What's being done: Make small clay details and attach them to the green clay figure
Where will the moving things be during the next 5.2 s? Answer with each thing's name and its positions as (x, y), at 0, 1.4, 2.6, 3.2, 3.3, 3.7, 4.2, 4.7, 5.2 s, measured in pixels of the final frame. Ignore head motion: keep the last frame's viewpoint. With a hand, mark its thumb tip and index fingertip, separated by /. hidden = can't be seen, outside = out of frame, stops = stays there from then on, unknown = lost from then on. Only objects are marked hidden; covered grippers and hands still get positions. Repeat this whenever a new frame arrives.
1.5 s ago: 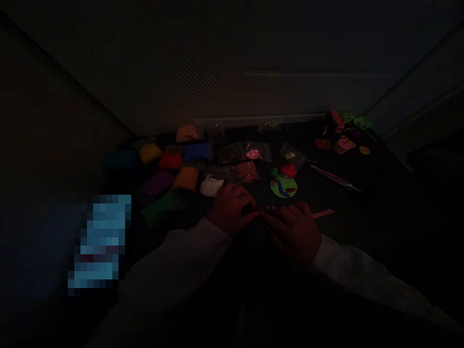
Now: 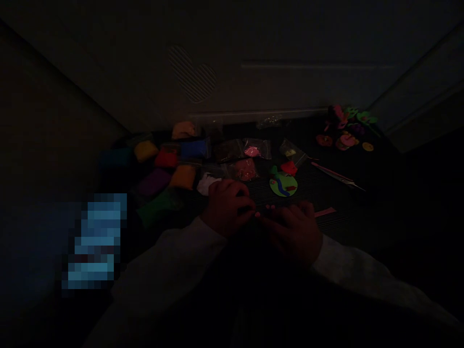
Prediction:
left hand: (255, 211)/(255, 209) (257, 213)/(257, 211) (259, 214)/(259, 210) (261, 212)/(256, 206) (259, 209)/(255, 204) (255, 202)/(252, 200) (256, 207)/(254, 204) stops
right hand: (270, 233)/(257, 215) (271, 232)/(259, 215) (277, 229)/(269, 217) (277, 228)/(269, 216) (275, 229)/(266, 216) (269, 231)/(257, 214) (279, 226)/(270, 213) (280, 221)/(272, 206) (282, 220)/(274, 204)

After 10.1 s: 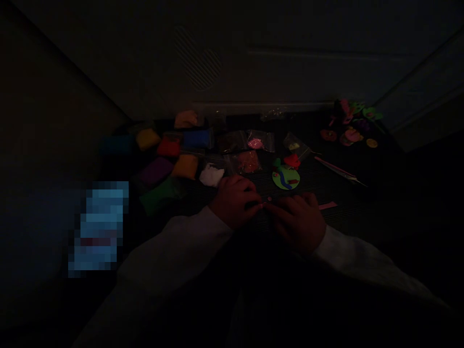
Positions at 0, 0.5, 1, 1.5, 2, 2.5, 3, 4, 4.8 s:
right hand: (275, 221)/(265, 202) (280, 214)/(271, 199) (277, 215)/(269, 199) (280, 219)/(270, 203) (280, 220)/(268, 204) (285, 213)/(272, 199) (282, 219)/(271, 204) stops

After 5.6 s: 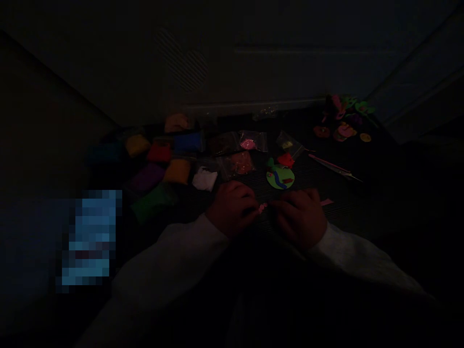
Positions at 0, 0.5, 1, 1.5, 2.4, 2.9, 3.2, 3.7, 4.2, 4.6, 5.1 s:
left hand: (262, 212)/(259, 209) (261, 211)/(262, 208) (261, 213)/(263, 209) (261, 215)/(264, 210) (252, 211)/(261, 213) (255, 211)/(262, 212) (256, 213)/(264, 213) (252, 219)/(269, 210) (253, 220)/(264, 212) (249, 213)/(260, 209) (249, 214)/(262, 211)
right hand: (277, 213)/(270, 203) (277, 217)/(267, 203) (275, 216)/(264, 204) (275, 216)/(264, 203) (275, 226)/(261, 215) (274, 227)/(260, 217) (277, 227)/(263, 217) (283, 221)/(272, 213) (277, 220)/(265, 206) (277, 226)/(262, 216) (275, 227)/(260, 215)

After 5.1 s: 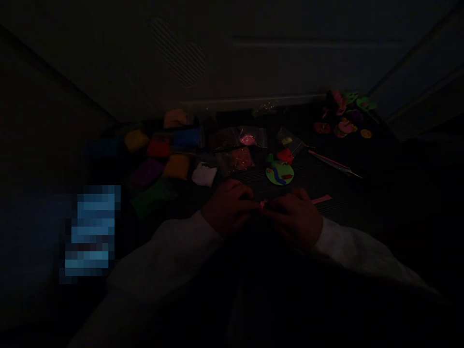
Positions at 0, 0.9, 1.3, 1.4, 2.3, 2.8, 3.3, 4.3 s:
small pink clay piece: (262, 204) (261, 204) (262, 204) (262, 204) (262, 202) (262, 201) (260, 201) (278, 218)
left hand: (249, 209)/(262, 207) (250, 207)/(259, 202) (250, 206)/(259, 201) (250, 206)/(259, 202) (250, 206)/(260, 200) (250, 205)/(259, 198) (250, 205)/(258, 198) (272, 230)/(275, 221)
right hand: (274, 222)/(259, 210) (275, 222)/(259, 209) (275, 221)/(261, 207) (275, 222)/(261, 209) (275, 220)/(261, 205) (273, 215)/(264, 203) (265, 208)/(263, 202) (285, 225)/(283, 222)

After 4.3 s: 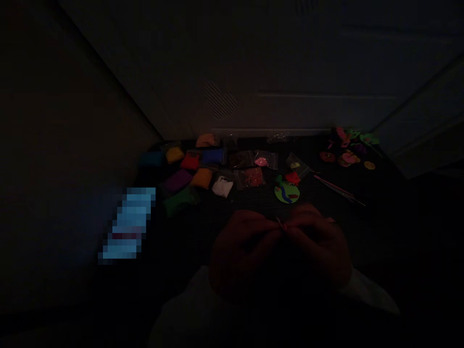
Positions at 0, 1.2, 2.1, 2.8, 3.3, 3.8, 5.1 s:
small pink clay piece: (282, 225) (289, 236) (286, 237) (282, 234) (281, 234) (278, 234) (286, 244)
left hand: (277, 235)/(280, 227) (283, 250)/(287, 244) (284, 248)/(285, 242) (280, 243)/(279, 240) (279, 244)/(276, 238) (276, 243)/(272, 237) (285, 254)/(285, 248)
right hand: (287, 232)/(286, 229) (287, 244)/(285, 237) (287, 241)/(284, 239) (287, 239)/(282, 237) (288, 245)/(279, 237) (288, 249)/(275, 232) (290, 247)/(285, 246)

